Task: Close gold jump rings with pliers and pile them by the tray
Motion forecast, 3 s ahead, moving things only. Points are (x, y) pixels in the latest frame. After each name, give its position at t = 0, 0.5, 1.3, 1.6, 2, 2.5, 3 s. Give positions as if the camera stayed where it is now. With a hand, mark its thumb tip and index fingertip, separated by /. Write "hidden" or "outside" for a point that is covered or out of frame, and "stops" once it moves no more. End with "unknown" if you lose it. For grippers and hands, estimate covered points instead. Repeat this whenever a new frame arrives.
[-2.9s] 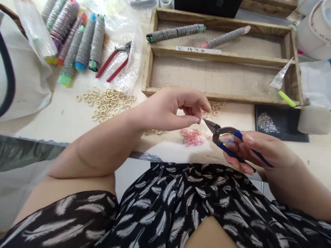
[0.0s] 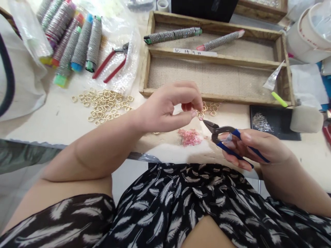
gold jump ring: (201, 116) (203, 120) (202, 125) (203, 123) (205, 114) (205, 110) (205, 107)
left hand: (194, 113)/(201, 118) (199, 122)/(198, 124) (200, 126)/(191, 127) (202, 125)/(193, 125) (200, 114)/(197, 119) (202, 110)/(198, 118) (201, 108)/(196, 118)
right hand: (241, 136)/(218, 143) (241, 136)/(218, 142) (235, 140)/(214, 148) (235, 139)/(216, 148) (238, 134)/(221, 146) (239, 134)/(224, 150) (237, 132)/(225, 150)

